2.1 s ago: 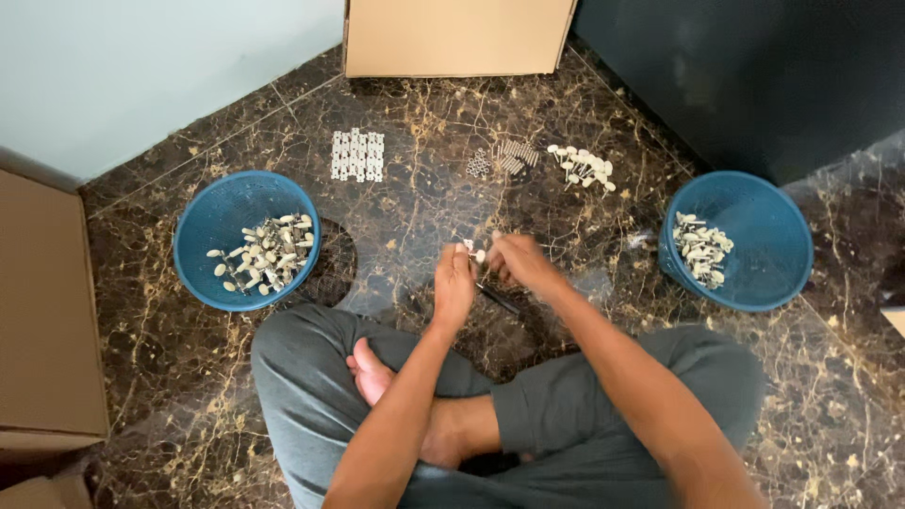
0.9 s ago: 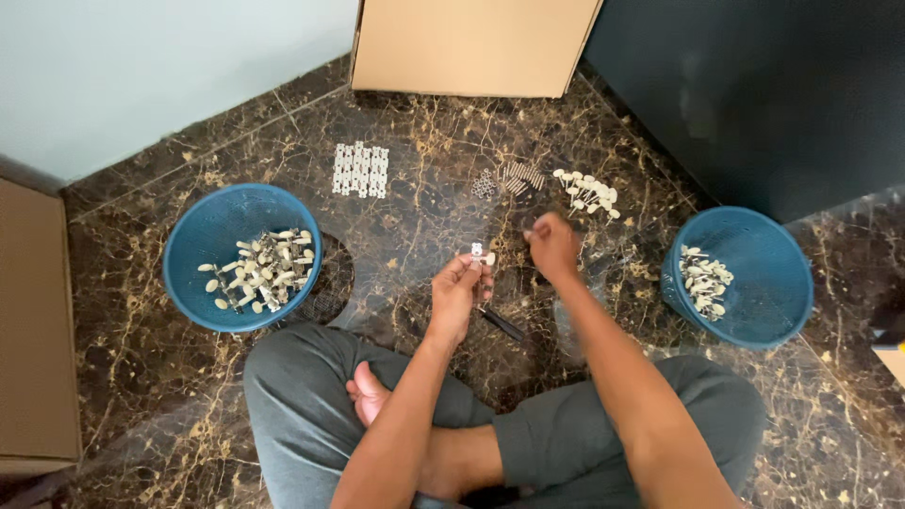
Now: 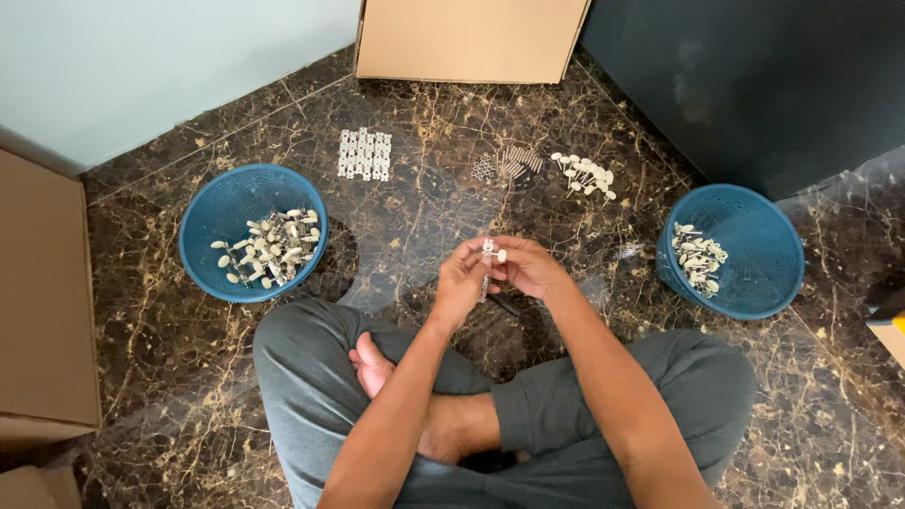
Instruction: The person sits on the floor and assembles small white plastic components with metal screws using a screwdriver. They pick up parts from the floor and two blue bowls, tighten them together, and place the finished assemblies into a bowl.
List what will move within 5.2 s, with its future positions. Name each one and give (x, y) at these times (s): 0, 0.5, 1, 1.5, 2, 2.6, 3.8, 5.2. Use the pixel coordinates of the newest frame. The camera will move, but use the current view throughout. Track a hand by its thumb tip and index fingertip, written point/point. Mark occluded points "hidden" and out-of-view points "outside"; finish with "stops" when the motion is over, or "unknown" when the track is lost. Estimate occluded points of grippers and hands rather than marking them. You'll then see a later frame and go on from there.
white plastic bracket assembly with knob: (489, 260) (481, 243) (475, 237) (471, 235) (474, 234) (481, 249) (486, 251) (477, 244)
black-handled screwdriver: (503, 305) (503, 305) (503, 305) (503, 305) (503, 305) (503, 305) (503, 305) (530, 244)
tiny metal screw: hidden hidden hidden (488, 181) (488, 205) (487, 241) (490, 246) hidden
left hand: (488, 257)/(492, 241) (478, 247)/(481, 236) (473, 243)/(473, 230) (469, 242)/(469, 228) (471, 240)/(471, 225) (480, 251)/(481, 235) (480, 257)/(482, 242) (474, 248)/(472, 235)
right hand: (491, 253)/(487, 240) (501, 213)/(500, 207) (491, 192)/(486, 182) (487, 184)/(487, 183) (494, 217)/(499, 216) (486, 241)/(487, 236) (487, 248)/(492, 241) (540, 256)/(538, 240)

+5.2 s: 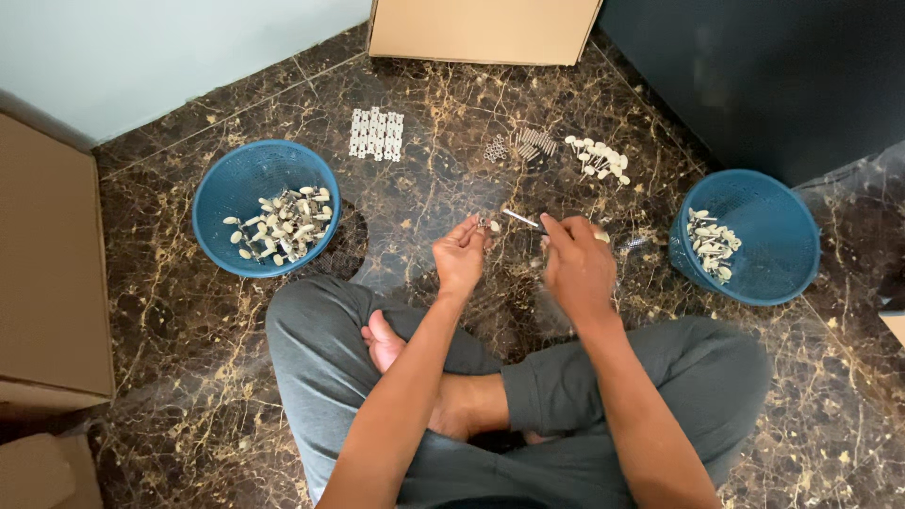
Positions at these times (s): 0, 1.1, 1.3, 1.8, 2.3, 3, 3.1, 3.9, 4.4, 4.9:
black-handled screwdriver: (537, 226) (518, 233) (519, 233) (515, 237) (516, 241) stops
right hand: (548, 237)/(546, 221) (525, 238)/(523, 229) (524, 241)/(524, 231) (514, 248)/(522, 235) (518, 250)/(528, 239) (516, 257)/(530, 240) (520, 250)/(528, 242) (531, 246)/(523, 253) (515, 254)/(523, 238) (520, 252)/(528, 249)

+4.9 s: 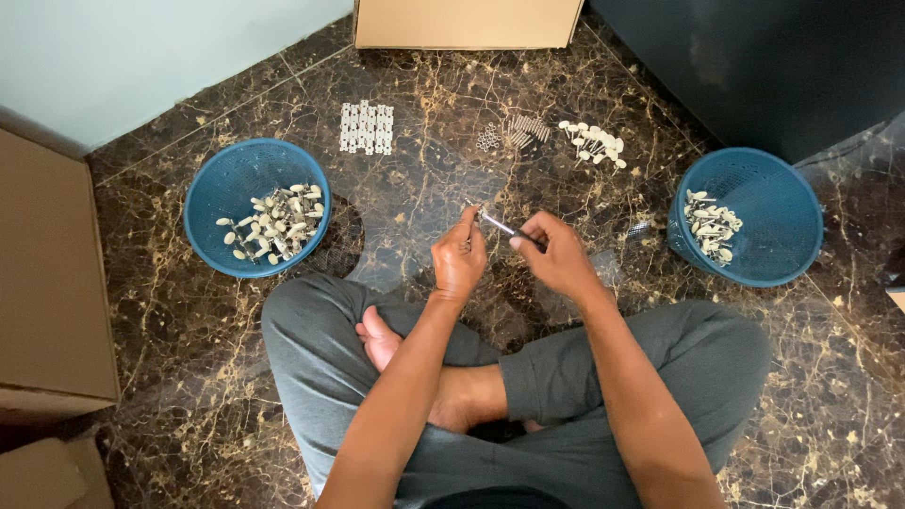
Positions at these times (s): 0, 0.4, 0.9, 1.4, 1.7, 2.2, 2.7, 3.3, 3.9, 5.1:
white plastic bracket assembly with knob: (477, 216) (483, 217) (486, 217) (489, 220) (486, 219) (501, 231) stops
black-handled screwdriver: (516, 233) (521, 238) (519, 238) (527, 229) (536, 233) (537, 252) (541, 260) (531, 268) (533, 263) (527, 250)
left hand: (471, 228)/(474, 208) (477, 229)/(483, 211) (479, 229)/(480, 212) (486, 226)/(482, 208) (479, 233)/(480, 215) (494, 238)/(503, 224) (493, 242)/(504, 226) (497, 241)/(507, 226) (495, 242)/(503, 226) (486, 245)/(498, 231)
right hand: (515, 242)/(523, 239) (531, 225)/(521, 248) (528, 229)/(522, 249) (525, 233)/(522, 241) (516, 239)/(518, 216) (523, 255)/(506, 203) (520, 261)/(497, 212) (526, 264)/(502, 225) (523, 263)/(517, 220) (514, 247)/(514, 247)

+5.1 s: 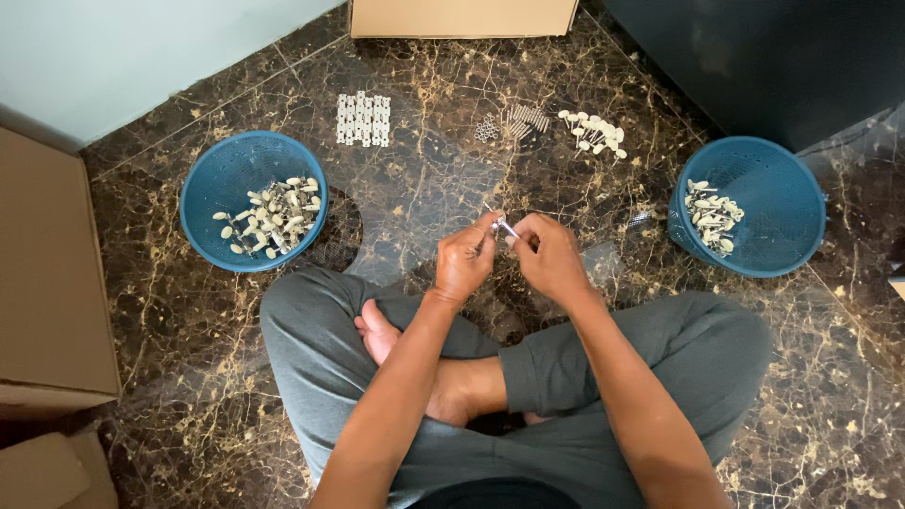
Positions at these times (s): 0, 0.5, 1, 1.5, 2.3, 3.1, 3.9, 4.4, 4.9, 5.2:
white plastic bracket assembly with knob: (498, 225) (500, 225) (488, 221) (419, 215) (476, 237) (480, 243) (488, 257) (497, 257) (519, 259) (523, 257)
black-handled screwdriver: (519, 239) (520, 240) (535, 234) (634, 207) (498, 331) stops
left hand: (485, 236)/(497, 222) (490, 233)/(502, 216) (488, 222)/(485, 202) (418, 206)/(404, 189) (480, 227)/(477, 210) (485, 234)/(482, 215) (488, 252)/(489, 228) (495, 256)/(498, 233) (518, 260)/(523, 233) (518, 258)/(521, 233)
right hand: (513, 239)/(513, 239) (518, 233)/(507, 243) (536, 228)/(519, 233) (627, 211)/(625, 208) (627, 223)/(647, 200) (645, 234)/(651, 247) (538, 261)/(540, 261) (528, 242)/(516, 225) (524, 242)/(518, 231) (529, 237)/(518, 235)

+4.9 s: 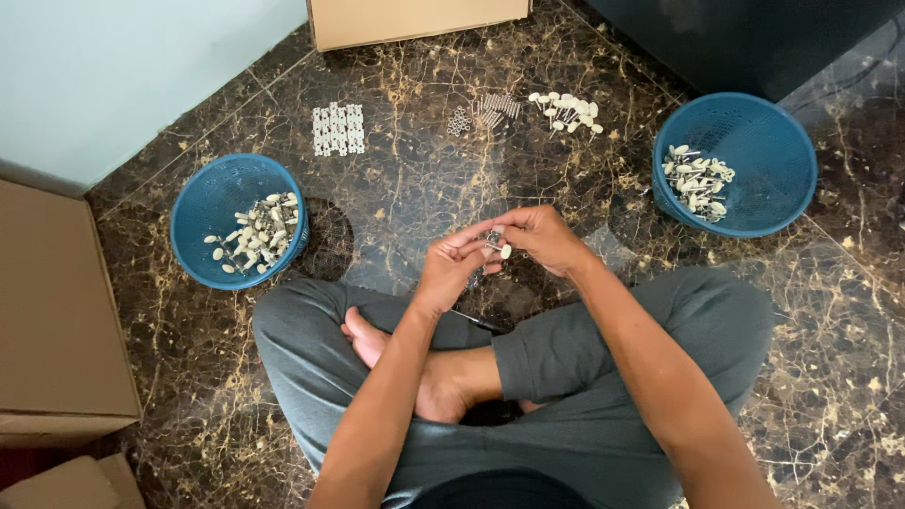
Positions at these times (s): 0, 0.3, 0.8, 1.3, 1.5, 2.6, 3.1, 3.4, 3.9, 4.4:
white plastic bracket assembly with knob: (492, 249) (494, 247) (489, 243) (487, 243) (485, 240) (474, 260) (476, 260) stops
left hand: (489, 251)/(492, 222) (489, 248)/(490, 223) (483, 245)/(473, 230) (487, 248)/(482, 226) (483, 245)/(481, 226) (476, 251)/(480, 243) (480, 253)/(484, 244) (484, 253)/(489, 244) stops
right hand: (496, 232)/(489, 222) (496, 227)/(487, 226) (495, 227)/(489, 237) (488, 224)/(486, 237) (497, 222)/(488, 222) (531, 255)/(533, 257) (531, 270)/(536, 266) (510, 233)/(506, 221) (502, 234)/(495, 223) (502, 230)/(496, 223)

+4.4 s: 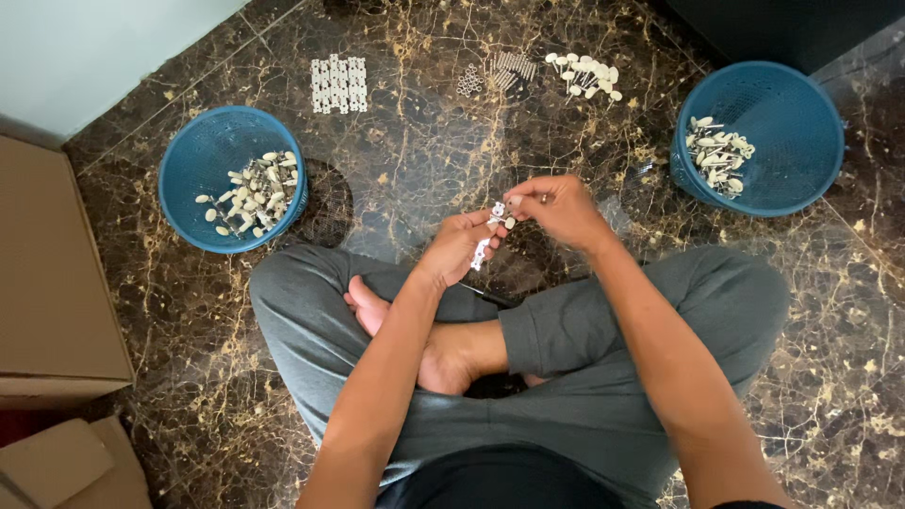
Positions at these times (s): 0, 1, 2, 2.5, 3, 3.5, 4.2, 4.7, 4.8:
right hand: (514, 200)/(508, 194) (514, 198)/(511, 194) (507, 209)/(500, 206) (551, 198)/(547, 197) (532, 223)/(530, 225) (529, 194)/(532, 200) (499, 205)/(489, 204) stops

